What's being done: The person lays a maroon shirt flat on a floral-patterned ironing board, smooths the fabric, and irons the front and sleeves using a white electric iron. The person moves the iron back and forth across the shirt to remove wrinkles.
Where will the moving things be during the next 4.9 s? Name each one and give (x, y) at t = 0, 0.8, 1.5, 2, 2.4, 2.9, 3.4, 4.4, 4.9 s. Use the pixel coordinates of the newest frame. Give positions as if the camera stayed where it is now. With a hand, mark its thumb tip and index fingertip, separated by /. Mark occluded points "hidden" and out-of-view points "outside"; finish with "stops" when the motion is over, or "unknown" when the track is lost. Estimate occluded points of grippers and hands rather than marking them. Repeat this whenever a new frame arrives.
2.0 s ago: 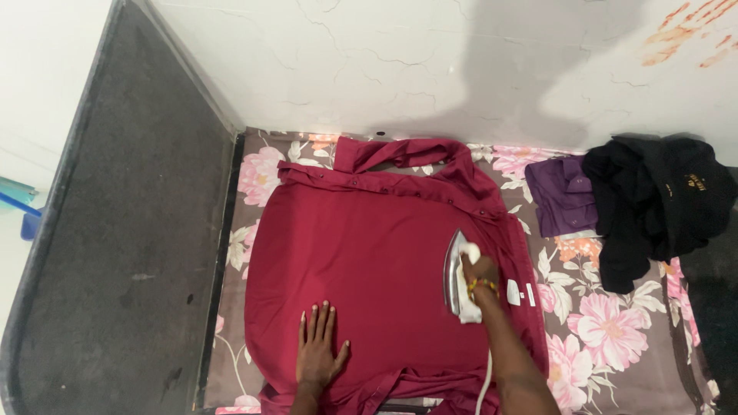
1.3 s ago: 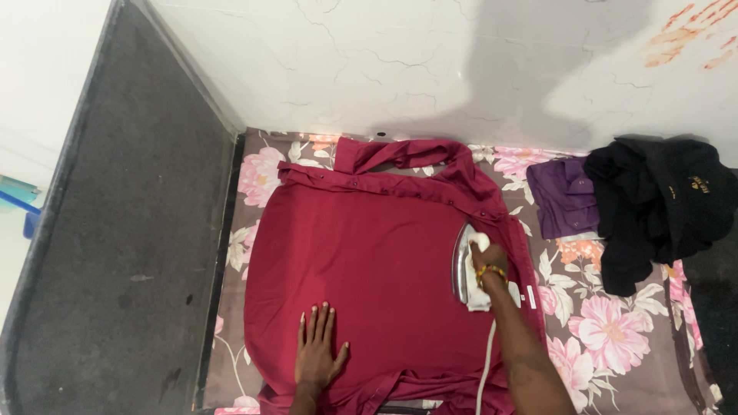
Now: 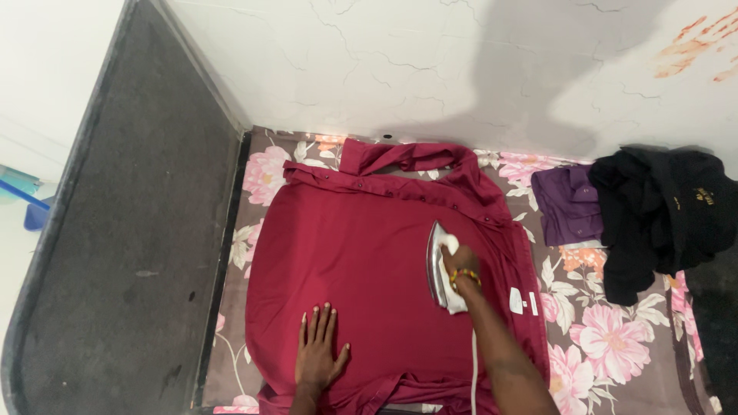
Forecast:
white electric iron: (446, 269) (440, 301) (426, 248) (423, 271) (418, 297) (402, 246) (404, 270) (399, 251) (406, 272)
left hand: (348, 343)/(332, 308) (349, 342)/(333, 307) (348, 343)/(332, 307) (348, 342)/(331, 306) (348, 342)/(332, 308) (348, 342)/(331, 307) (346, 342)/(330, 306) (331, 233)/(315, 207) (320, 227)/(296, 200)
right hand: (441, 246)/(454, 258) (432, 280)/(442, 290) (418, 225)/(431, 238) (415, 251)/(428, 262) (407, 276)/(418, 286) (391, 224)/(404, 234) (394, 252)/(406, 260) (391, 231)/(402, 240) (398, 255)/(409, 263)

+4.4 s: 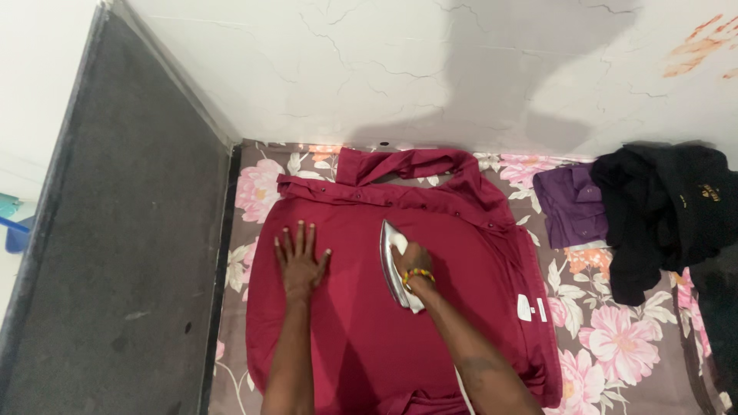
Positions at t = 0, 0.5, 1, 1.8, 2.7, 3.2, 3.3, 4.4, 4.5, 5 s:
white electric iron: (400, 266) (409, 287) (415, 299) (408, 273) (396, 278) (387, 261) (389, 274) (364, 259) (364, 257) (372, 308)
left hand: (329, 251)/(311, 224) (317, 245)/(291, 217) (319, 242)/(287, 214) (330, 282)/(307, 257) (318, 293)/(298, 264) stops
right hand: (391, 246)/(403, 254) (399, 270)/(410, 278) (407, 281)/(417, 287) (398, 254)/(409, 262) (384, 260)/(398, 265) (375, 243)/(389, 249) (378, 257)/(391, 262) (351, 240)/(366, 247) (350, 237)/(365, 243) (359, 295)/(371, 295)

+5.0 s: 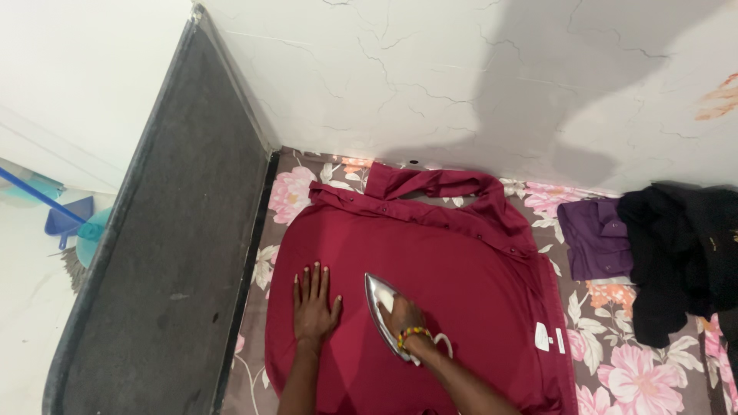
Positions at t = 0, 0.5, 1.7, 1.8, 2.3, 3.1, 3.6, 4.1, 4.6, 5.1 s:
white electric iron: (392, 318) (377, 290) (371, 318) (366, 307) (356, 281) (369, 313) (369, 294) (375, 366) (375, 321) (372, 328)
left hand: (340, 296)/(324, 266) (339, 296)/(323, 265) (330, 293)/(317, 266) (329, 293)/(317, 266) (326, 294)/(314, 267) (322, 298)/(303, 274) (313, 318)/(295, 292) (306, 358)/(286, 335) stops
right hand: (380, 304)/(391, 306) (363, 272)/(376, 276) (356, 312)/(369, 309) (350, 301)/(364, 298) (337, 273)/(351, 269) (352, 320)/(358, 304) (352, 297)/(363, 289) (364, 379)/(368, 367) (356, 325)/(368, 312) (358, 336)/(369, 328)

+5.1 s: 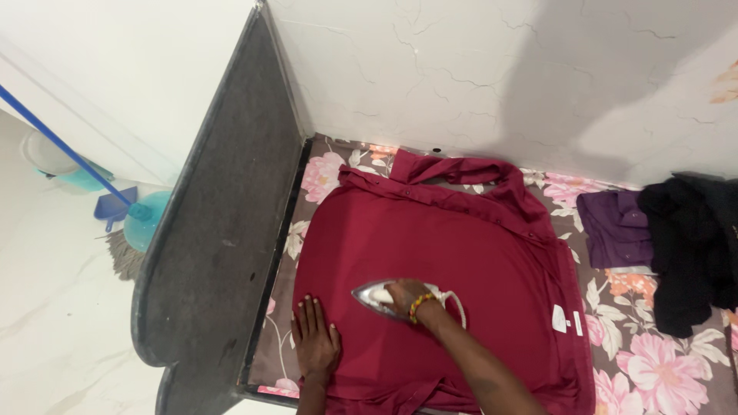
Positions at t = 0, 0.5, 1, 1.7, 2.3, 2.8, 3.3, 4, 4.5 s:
white electric iron: (395, 299) (400, 322) (402, 289) (401, 347) (403, 313) (397, 356) (391, 318) (390, 357) (379, 323)
right hand: (382, 304)/(392, 299) (387, 331)/(394, 319) (385, 292)/(396, 283) (389, 358)/(394, 347) (385, 317)/(397, 306) (381, 369)/(390, 357) (375, 323)/(384, 310) (375, 369)/(384, 360) (363, 319)/(374, 312)

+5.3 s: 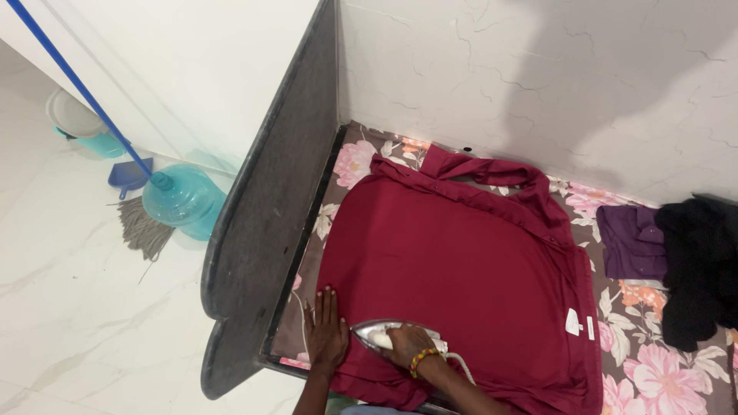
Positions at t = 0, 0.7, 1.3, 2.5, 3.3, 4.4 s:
white electric iron: (397, 342) (398, 298) (370, 333) (350, 291) (373, 288) (396, 307)
left hand: (342, 316)/(331, 291) (343, 317)/(328, 291) (332, 318)/(319, 293) (332, 319)/(316, 295) (350, 325)/(333, 295) (349, 325)/(344, 296)
right hand: (381, 348)/(388, 341) (383, 285)/(398, 289) (349, 329)/(363, 327) (327, 266)/(338, 282) (358, 263)/(372, 276) (381, 282)/(396, 301)

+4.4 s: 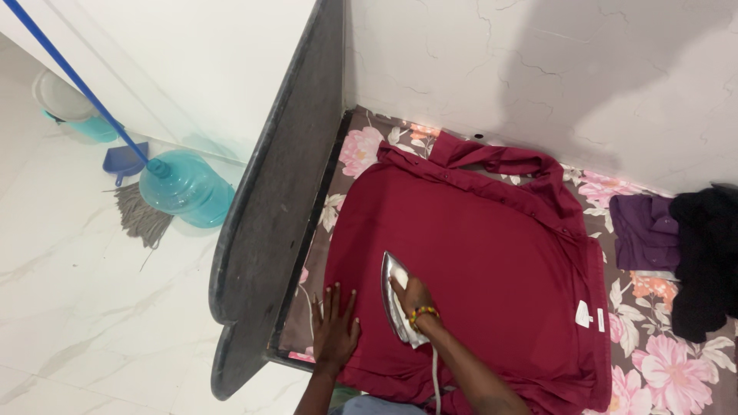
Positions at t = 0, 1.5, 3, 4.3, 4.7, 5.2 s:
white electric iron: (404, 300) (421, 302) (447, 280) (473, 281) (482, 324) (496, 317)
left hand: (357, 319)/(351, 289) (385, 313)/(375, 283) stops
right hand: (389, 275)/(404, 294) (410, 280)/(422, 302) (439, 253)/(448, 270) (467, 254)/(476, 277) (476, 299)/(483, 321) (492, 290)/(500, 309)

